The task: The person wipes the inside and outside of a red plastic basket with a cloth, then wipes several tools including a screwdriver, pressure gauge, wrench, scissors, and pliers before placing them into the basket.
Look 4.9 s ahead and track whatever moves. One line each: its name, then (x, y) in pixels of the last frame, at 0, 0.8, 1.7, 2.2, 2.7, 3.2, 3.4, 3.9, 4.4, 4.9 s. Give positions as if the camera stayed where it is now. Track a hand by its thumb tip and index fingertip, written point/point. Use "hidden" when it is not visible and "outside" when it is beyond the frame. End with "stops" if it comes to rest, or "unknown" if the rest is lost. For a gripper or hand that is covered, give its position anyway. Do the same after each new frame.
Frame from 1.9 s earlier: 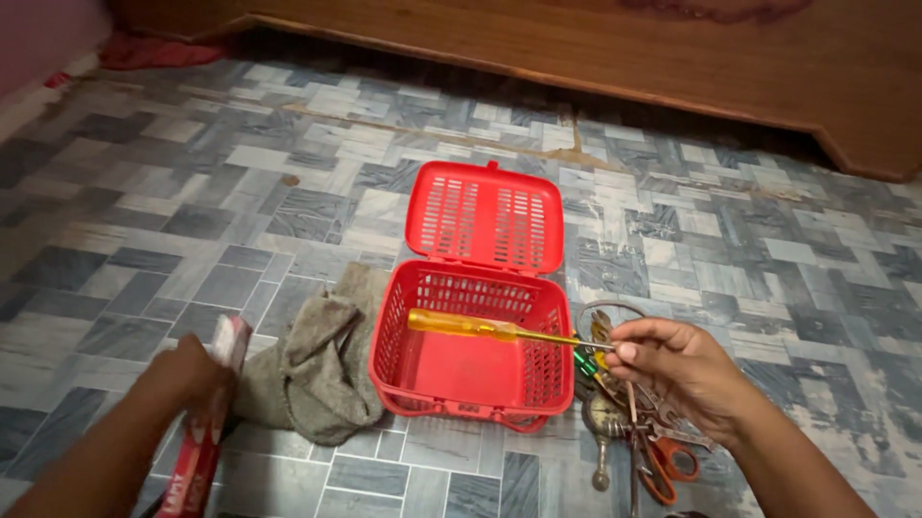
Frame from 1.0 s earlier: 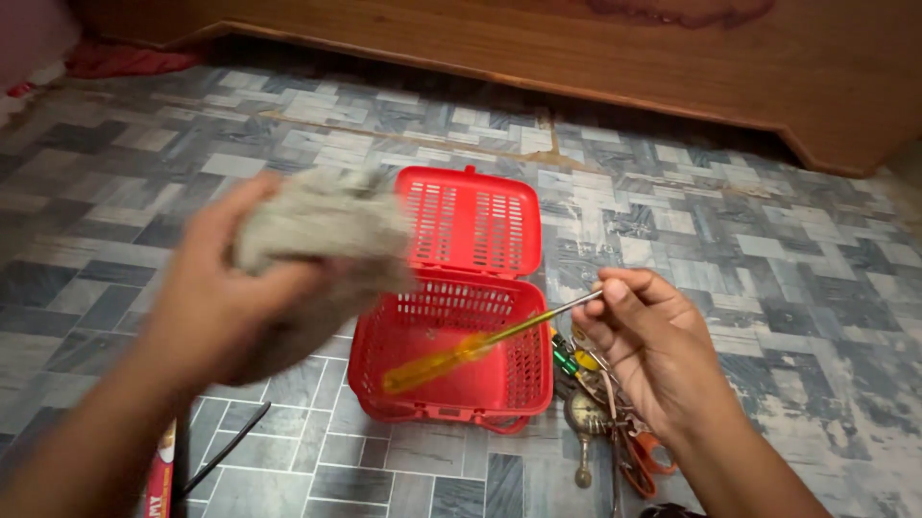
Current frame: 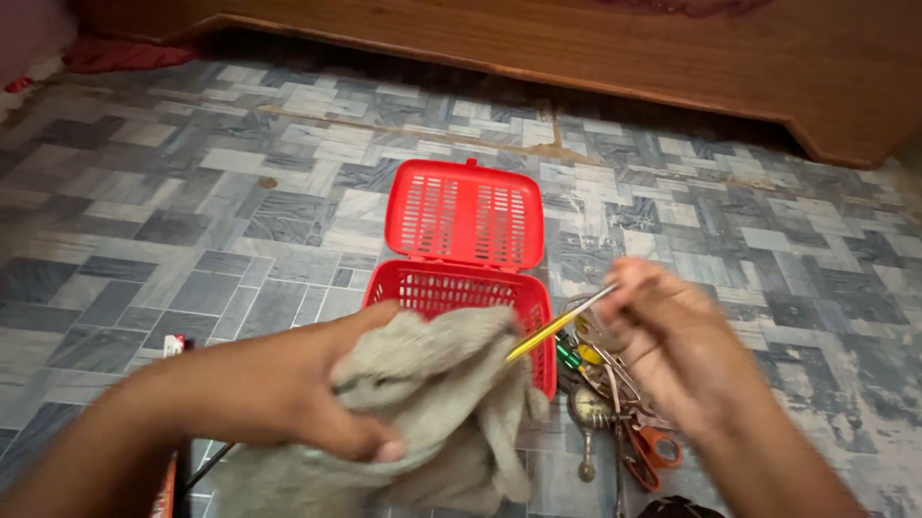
yellow-handled screwdriver: (530, 342) (471, 351) (457, 374) (461, 378) (473, 370) (470, 364) (474, 380) (476, 399) (490, 396) (490, 396)
grey-green cloth: (418, 403) (237, 390) (239, 395) (242, 396) (241, 396) (245, 394) (247, 394) (245, 393) stops
red plastic basket with lid: (461, 281) (461, 281) (464, 310) stops
left hand: (388, 451)/(422, 341) (243, 383)/(235, 344) (257, 389)/(230, 331) (258, 391)/(231, 333) (260, 390)/(236, 336) (266, 386)/(242, 339) (265, 388)/(241, 335) (265, 387)/(243, 340) (258, 374)/(232, 324) (256, 363)/(223, 310)
right hand: (644, 278)/(632, 271) (542, 296)/(536, 290) (521, 308)/(519, 307) (514, 333)/(510, 334) (524, 356)/(531, 344) (517, 381)/(519, 369) (538, 378)/(535, 373) (530, 387)/(529, 374) (643, 373)/(642, 365) (652, 427)/(660, 410)

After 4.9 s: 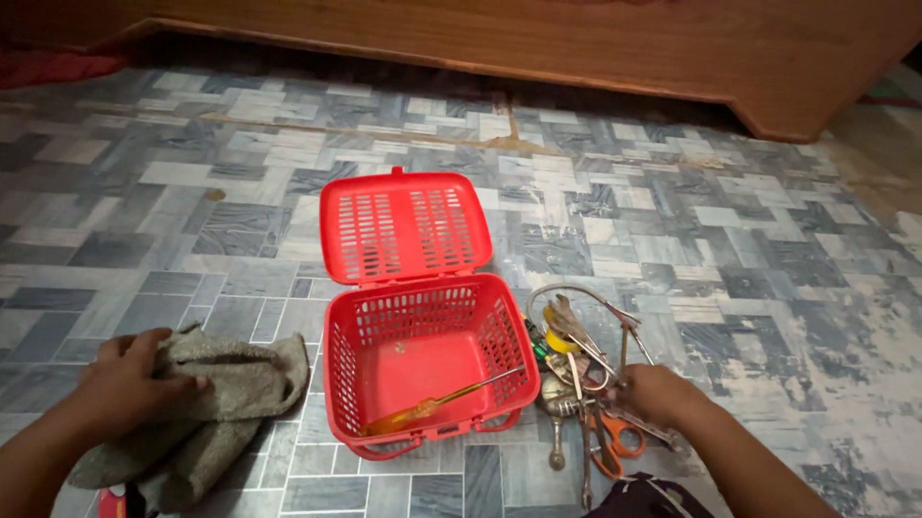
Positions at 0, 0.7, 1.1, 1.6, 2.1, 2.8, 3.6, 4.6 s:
grey-green cloth: (202, 406) (205, 405) (207, 401) (208, 399) (157, 337) (304, 299) (438, 345) (444, 358)
dial pressure gauge: (559, 400) (559, 400) (560, 410) (583, 363) (635, 294) (462, 280) (481, 405) (464, 301)
left hand: (205, 382)/(165, 329) (206, 408)/(163, 343) (200, 414)/(152, 353) (187, 398)/(112, 358) (123, 298)/(126, 326) (319, 319)/(283, 262) (427, 388)/(455, 318) (450, 400)/(459, 342)
right hand: (615, 405)/(623, 388) (563, 405)/(545, 375) (568, 422)/(551, 382) (582, 391)/(562, 345) (649, 264)/(618, 268) (501, 269)/(454, 259) (497, 292)/(422, 304) (511, 287)/(444, 306)

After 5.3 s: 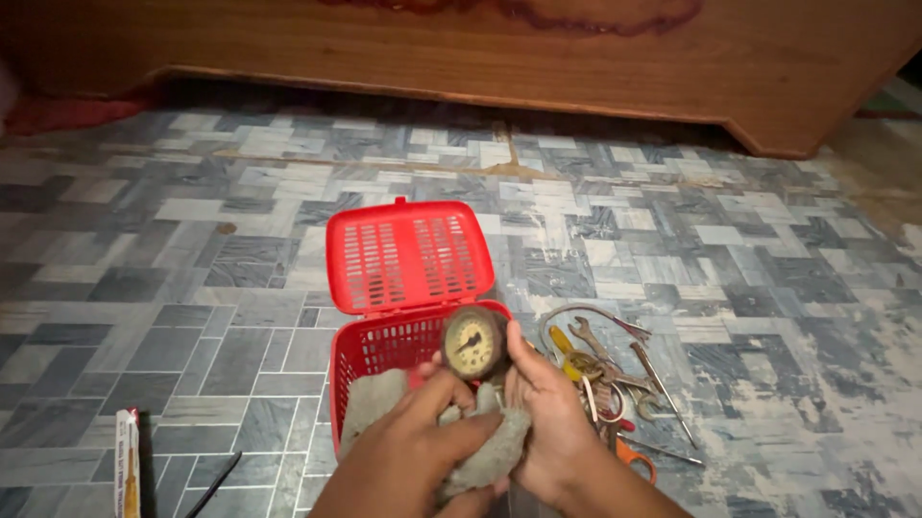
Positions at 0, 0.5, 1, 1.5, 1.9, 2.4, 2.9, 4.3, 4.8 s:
grey-green cloth: (461, 439) (384, 374) (436, 414) (417, 360) (427, 376) (458, 417) (505, 464) (111, 356) (133, 372)
dial pressure gauge: (474, 347) (463, 374) (490, 352) (456, 423) (464, 417) (486, 349) (510, 347) (476, 347) (456, 347)
left hand: (485, 490)/(498, 431) (406, 380)/(399, 320) (452, 399)/(444, 359) (442, 391)/(429, 332) (448, 426)/(445, 354) (446, 487)/(490, 407) (517, 506)/(560, 473) (109, 288)/(115, 300) (135, 304)/(122, 305)
right hand: (521, 326)/(450, 350) (488, 332)/(460, 331) (469, 354)/(477, 317) (470, 343)/(408, 346) (501, 327)/(444, 343) (512, 308)/(477, 329) (532, 310)/(490, 324) (503, 344)/(485, 320) (480, 343)/(472, 336)

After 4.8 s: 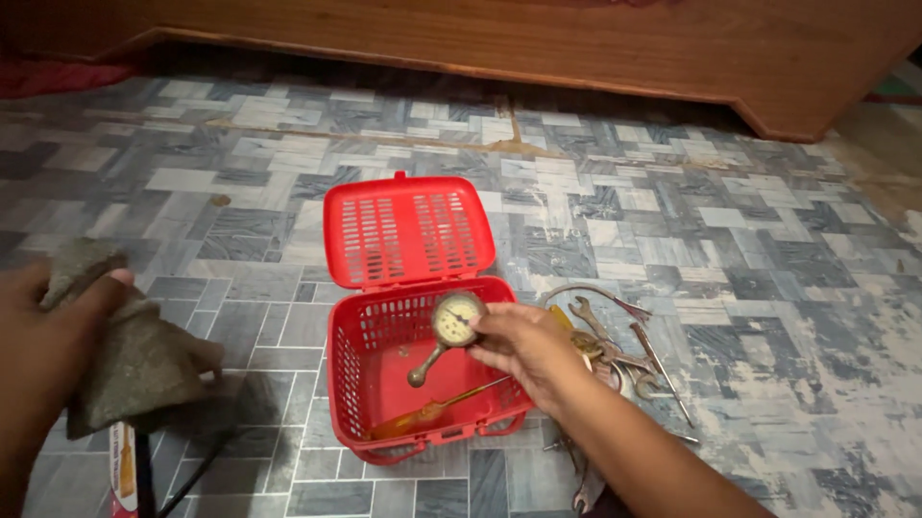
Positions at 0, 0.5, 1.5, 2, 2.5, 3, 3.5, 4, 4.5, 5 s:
grey-green cloth: (127, 345) (129, 347) (142, 346) (142, 346) (252, 325) (450, 357) (439, 349) (441, 382) (457, 385) (430, 389)
dial pressure gauge: (455, 324) (449, 351) (457, 354) stops
small silver wrench: (624, 358) (624, 358) (617, 358) (637, 368) (544, 313) (446, 340) (449, 339) (510, 365) (499, 355) (489, 345)
left hand: (125, 275)/(112, 276) (136, 279)/(124, 278) (150, 285)/(140, 287) (150, 278)/(137, 283) (274, 300)/(230, 236) (432, 401)/(457, 332) (427, 402)/(443, 335) (448, 454)/(466, 396) (457, 386)/(460, 325) (439, 349)/(425, 301)
right hand: (480, 320)/(472, 313) (465, 351)/(473, 337) (624, 366)/(610, 345) (625, 337)/(635, 347) (579, 260)/(507, 261) (478, 328)/(419, 334) (492, 309)/(402, 323) (523, 294)/(469, 309) (484, 312)/(399, 312) (463, 328)/(405, 327)

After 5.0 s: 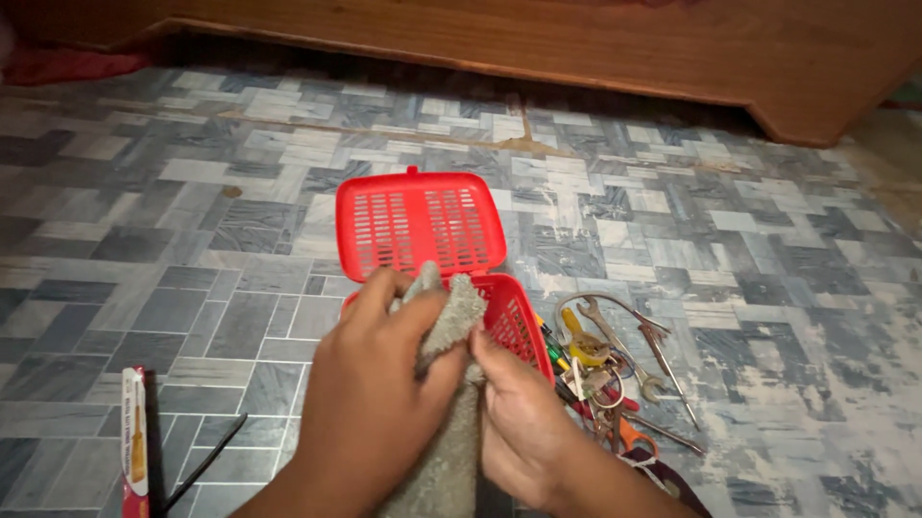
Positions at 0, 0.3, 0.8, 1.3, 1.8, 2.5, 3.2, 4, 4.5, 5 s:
grey-green cloth: (447, 388) (486, 389) (346, 403) (328, 394) (320, 386) (199, 338) (175, 336) (193, 330) (203, 336) (244, 351)
small silver wrench: (511, 347) (501, 340) (503, 356) (475, 350) (460, 330) (417, 366) (415, 382) stops
large steel wrench: (618, 347) (618, 347) (618, 347) (618, 347) (618, 347) (618, 347) (618, 347) (618, 347) (669, 257) (456, 332)
left hand: (456, 348)/(443, 300) (497, 410)/(493, 359) (385, 320)/(385, 315) (352, 311)/(359, 304) (341, 308)/(347, 301) (198, 238)/(201, 256) (167, 228)/(185, 230) (183, 231)/(195, 237) (201, 236)/(209, 233) (250, 254)/(263, 252)
right hand: (478, 328)/(420, 325) (532, 285)/(462, 291) (504, 328)/(483, 304) (500, 330)/(498, 323) (503, 327)/(495, 323) (443, 341)/(436, 336) (455, 341)/(444, 330) (634, 396)/(645, 400) (670, 301)/(663, 285) (488, 368)/(457, 327)

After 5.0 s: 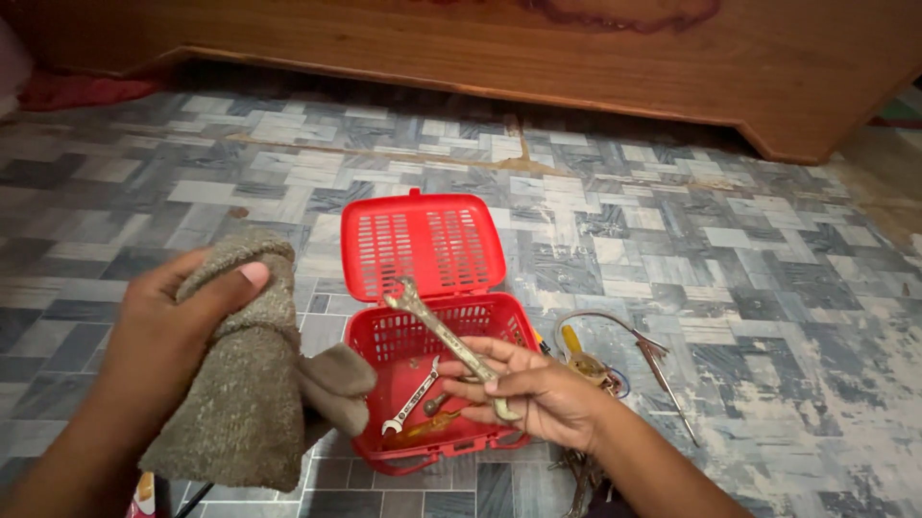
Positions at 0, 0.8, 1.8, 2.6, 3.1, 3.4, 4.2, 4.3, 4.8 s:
grey-green cloth: (248, 367) (341, 398) (339, 397) (334, 395) (308, 352) (394, 354) (349, 359) (327, 344) (437, 436)
large steel wrench: (454, 347) (445, 358) (470, 332) (443, 355) (455, 370) (467, 347) (430, 381) (441, 380) (438, 326)
left hand: (255, 272)/(267, 270) (459, 374)/(466, 328) (455, 402)/(483, 353) (453, 404)/(465, 362) (306, 294)/(303, 265) (447, 387)/(460, 317) (342, 277)/(333, 276) (320, 264)/(320, 268) (445, 351)/(453, 358)
right hand: (487, 381)/(456, 341) (480, 352)/(436, 368) (493, 334)/(450, 317) (494, 327)/(434, 359) (467, 346)/(421, 356) (482, 326)/(453, 353) (432, 376)/(396, 358) (449, 359)/(396, 360) (471, 341)/(432, 346)

